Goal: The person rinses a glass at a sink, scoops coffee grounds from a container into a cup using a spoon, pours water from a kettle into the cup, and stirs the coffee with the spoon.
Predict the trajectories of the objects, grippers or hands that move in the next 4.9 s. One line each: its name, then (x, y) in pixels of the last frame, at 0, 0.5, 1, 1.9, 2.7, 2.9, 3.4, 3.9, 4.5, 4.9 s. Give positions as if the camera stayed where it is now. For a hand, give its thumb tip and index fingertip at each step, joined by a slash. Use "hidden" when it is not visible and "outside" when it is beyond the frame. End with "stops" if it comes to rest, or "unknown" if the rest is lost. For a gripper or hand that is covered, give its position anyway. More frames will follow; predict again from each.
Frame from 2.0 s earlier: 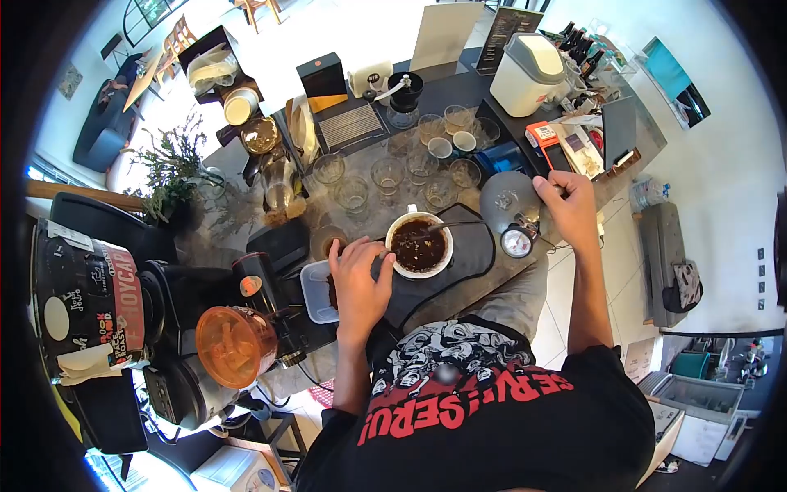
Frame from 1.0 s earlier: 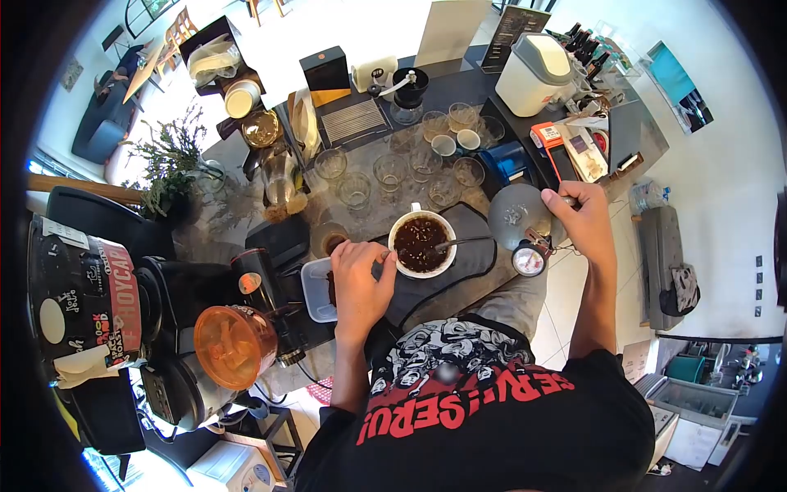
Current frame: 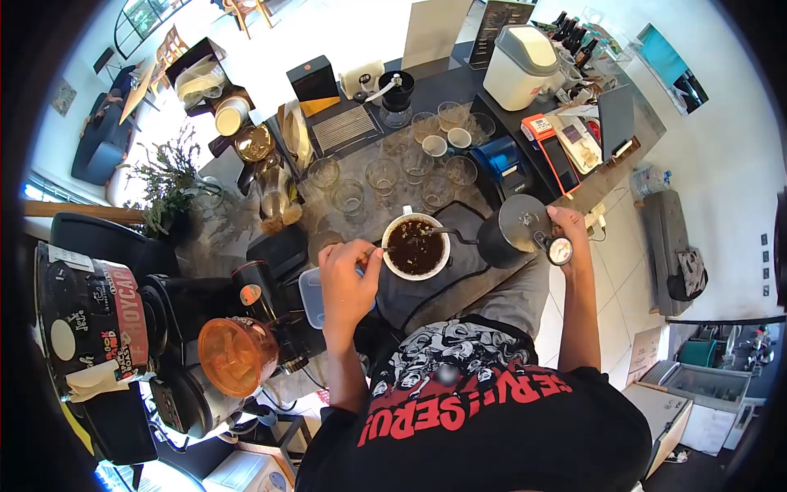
dark gooseneck kettle with thermometer: (512, 231) (513, 242) (500, 246) (497, 245) (482, 233) (479, 233) (481, 233) (483, 232) (487, 233) (491, 238)
metal spoon: (382, 248) (390, 249) (386, 248) (379, 237) (391, 248) (395, 245) (394, 248) (403, 256) (399, 259) (417, 255)
left hand: (380, 253)/(374, 256) (387, 249)/(379, 256) (377, 246)/(371, 251) (365, 235)/(363, 243) (375, 238)/(366, 249) (379, 237)/(371, 251) (387, 245)/(380, 256) (395, 247)/(388, 258) (395, 262)/(389, 267) (416, 260)/(410, 261)
right hand: (548, 206)/(558, 227) (556, 233)/(553, 235) (532, 241)/(532, 251) (526, 242)/(529, 260) (505, 230)/(512, 252) (503, 230)/(510, 250) (502, 232)/(510, 249) (506, 233)/(509, 250) (509, 243)/(514, 247) (511, 221)/(511, 214)

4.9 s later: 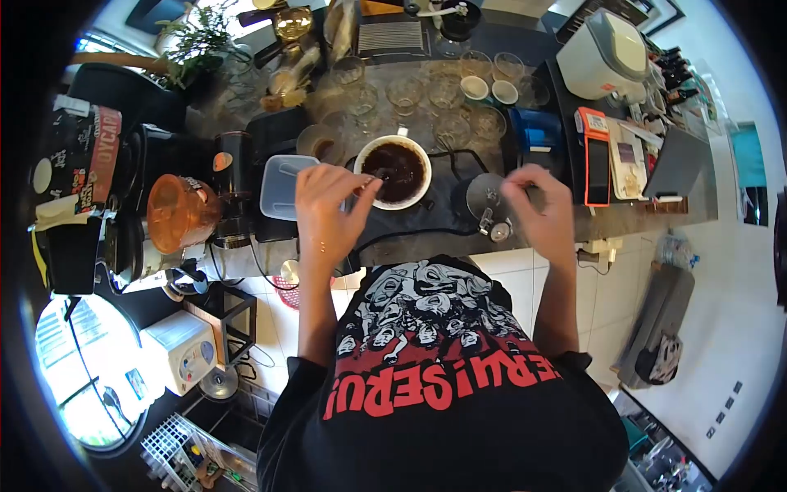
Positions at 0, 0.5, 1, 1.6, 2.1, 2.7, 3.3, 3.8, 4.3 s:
metal spoon: (379, 180) (409, 176) (413, 145) (423, 149) stops
left hand: (376, 185)/(368, 182) (397, 188)/(387, 195) (365, 226)/(361, 230) (378, 210)/(355, 206) unknown
right hand: (503, 193)/(507, 186) (400, 187)/(396, 178) (415, 140)/(417, 136) (418, 134)/(431, 146) (422, 132)/(437, 144) (428, 134)/(440, 151) stops

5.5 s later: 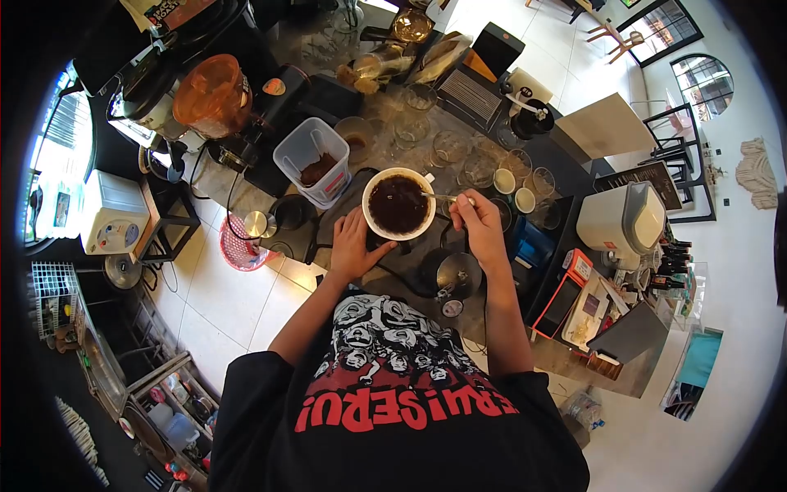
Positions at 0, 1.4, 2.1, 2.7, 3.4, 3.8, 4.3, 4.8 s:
left hand: (393, 245)/(371, 208) (392, 247)/(372, 211) (375, 246)/(372, 210) (374, 245)/(371, 209) (374, 246)/(372, 209) (311, 319)/(334, 297) unknown
right hand: (457, 196)/(450, 213) (448, 210)/(457, 224) unknown

